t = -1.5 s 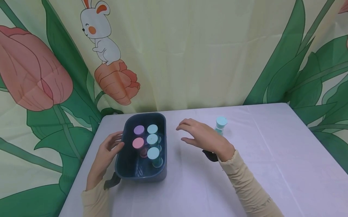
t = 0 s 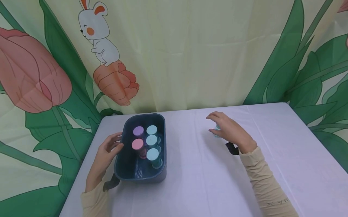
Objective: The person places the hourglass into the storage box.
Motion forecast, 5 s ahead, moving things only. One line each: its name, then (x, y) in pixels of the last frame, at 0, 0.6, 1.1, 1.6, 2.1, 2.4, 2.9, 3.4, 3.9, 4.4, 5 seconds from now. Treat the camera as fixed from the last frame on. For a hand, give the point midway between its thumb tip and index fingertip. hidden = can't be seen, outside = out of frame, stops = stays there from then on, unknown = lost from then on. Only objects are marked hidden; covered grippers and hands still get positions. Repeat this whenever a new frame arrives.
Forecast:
light blue hourglass: (218, 128) (218, 128) (219, 128) (219, 128) (213, 128) (209, 129) (200, 130) (189, 132) (182, 132) (176, 132) (169, 133)
right hand: (211, 125) (217, 125) (218, 125) (218, 125) (213, 125) (208, 126) (200, 126) (189, 127) (182, 128) (176, 127) (168, 128)

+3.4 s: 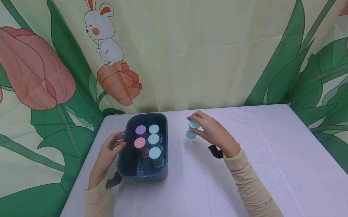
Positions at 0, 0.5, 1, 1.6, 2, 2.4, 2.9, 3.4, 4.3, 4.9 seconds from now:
light blue hourglass: (192, 130) (186, 129) (180, 129) (173, 129) (171, 129) (166, 129) (159, 133) (150, 137) (141, 147) (138, 150)
right hand: (192, 127) (184, 127) (179, 126) (171, 126) (168, 126) (163, 127) (155, 130) (146, 136) (136, 146) (132, 150)

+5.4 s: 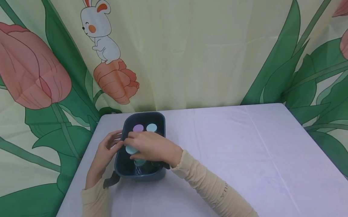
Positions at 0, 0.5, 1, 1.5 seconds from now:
light blue hourglass: (136, 154) (137, 158) (138, 160) (139, 161)
right hand: (129, 154) (132, 158) (133, 161) (134, 164)

